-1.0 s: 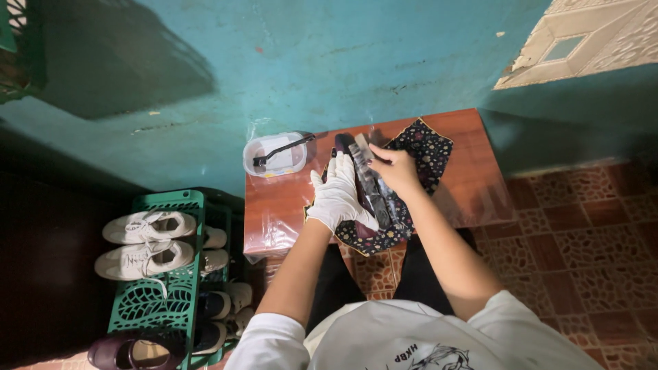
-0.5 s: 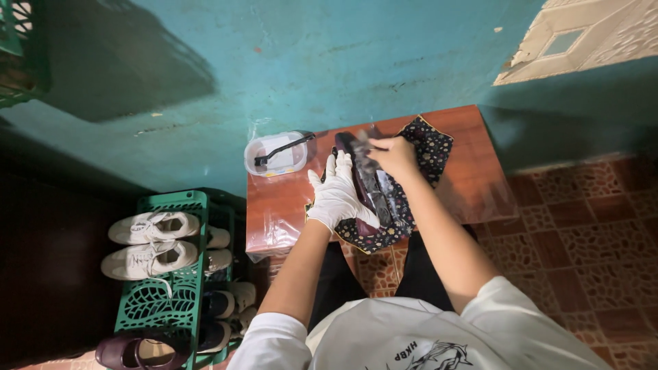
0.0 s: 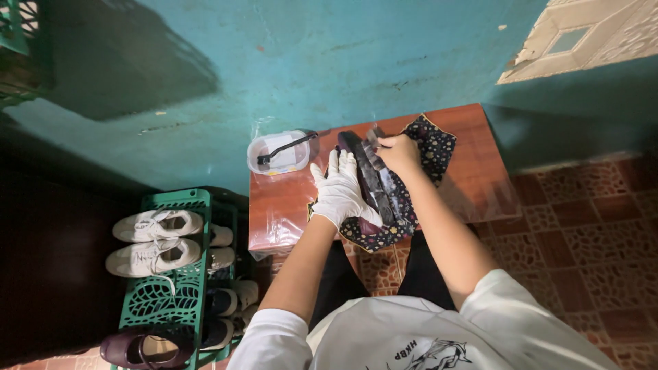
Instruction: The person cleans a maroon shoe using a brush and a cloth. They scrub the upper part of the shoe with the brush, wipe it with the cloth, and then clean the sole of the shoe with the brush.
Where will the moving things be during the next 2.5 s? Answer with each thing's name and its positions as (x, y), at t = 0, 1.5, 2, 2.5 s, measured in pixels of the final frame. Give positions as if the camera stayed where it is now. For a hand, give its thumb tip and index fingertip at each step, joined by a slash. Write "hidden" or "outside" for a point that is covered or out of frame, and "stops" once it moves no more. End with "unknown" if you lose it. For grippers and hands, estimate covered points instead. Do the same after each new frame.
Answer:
shoe brush: (376, 142) (373, 153) (384, 158) (382, 159)
right hand: (373, 150)/(375, 140) (372, 169)/(377, 153) (381, 172)/(387, 159) (385, 170)/(388, 160)

